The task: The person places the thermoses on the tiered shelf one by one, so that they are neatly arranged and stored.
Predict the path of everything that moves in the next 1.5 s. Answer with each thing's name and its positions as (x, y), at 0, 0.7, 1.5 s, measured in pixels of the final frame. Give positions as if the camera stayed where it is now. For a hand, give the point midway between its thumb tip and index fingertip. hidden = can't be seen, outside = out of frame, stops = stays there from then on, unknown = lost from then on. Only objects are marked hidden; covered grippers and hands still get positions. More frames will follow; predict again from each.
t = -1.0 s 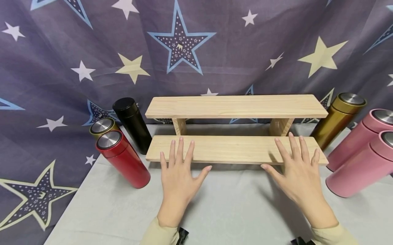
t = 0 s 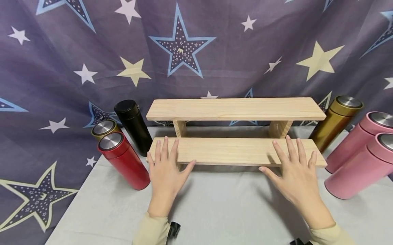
left hand: (182, 149) (172, 150) (174, 154)

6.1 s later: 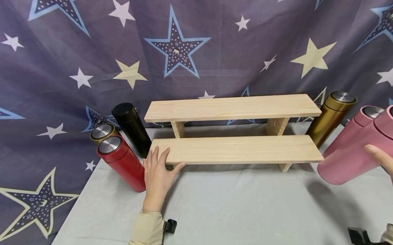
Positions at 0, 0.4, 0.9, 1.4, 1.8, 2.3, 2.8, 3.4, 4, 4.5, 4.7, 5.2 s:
pink thermos with steel lid: hidden (347, 142) (330, 128) (316, 111) (312, 94) (302, 76) (294, 70) (290, 68) (287, 68) stops

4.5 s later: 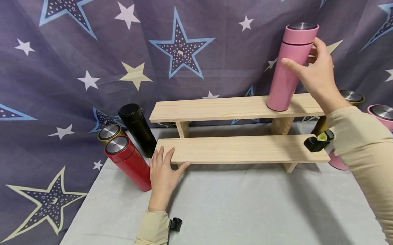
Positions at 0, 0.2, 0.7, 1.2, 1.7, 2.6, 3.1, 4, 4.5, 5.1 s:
right hand: (289, 51) (289, 53) (311, 64) (325, 87) (338, 107) (364, 133) (371, 142) (375, 144) (370, 133) (359, 134)

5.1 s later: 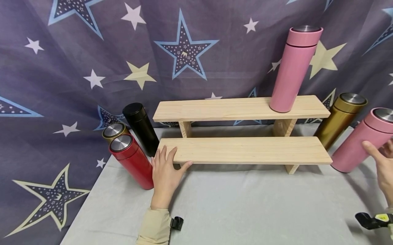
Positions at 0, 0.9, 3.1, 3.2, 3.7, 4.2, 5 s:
pink thermos with steel lid: (362, 141) (364, 140) hidden (346, 121) (328, 119) (307, 113) (280, 105)

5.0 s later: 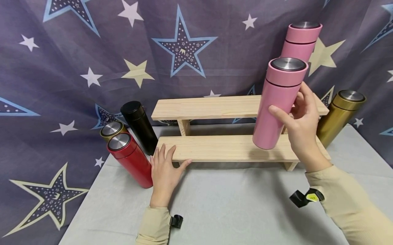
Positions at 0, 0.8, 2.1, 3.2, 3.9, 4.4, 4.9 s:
pink thermos with steel lid: (279, 103) (268, 91) (253, 67) (238, 70) stops
right hand: (278, 93) (268, 79) (252, 56) (237, 59) (237, 59) (244, 65) (259, 76)

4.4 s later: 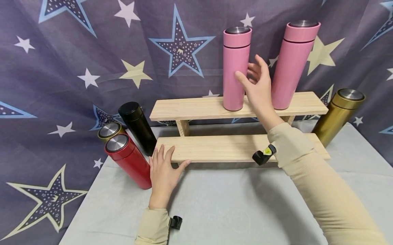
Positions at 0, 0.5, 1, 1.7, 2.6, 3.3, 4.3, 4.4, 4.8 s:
right hand: (242, 64) (257, 76) (277, 96) (303, 113) (322, 125) (335, 128) (339, 120) (338, 120) (335, 117)

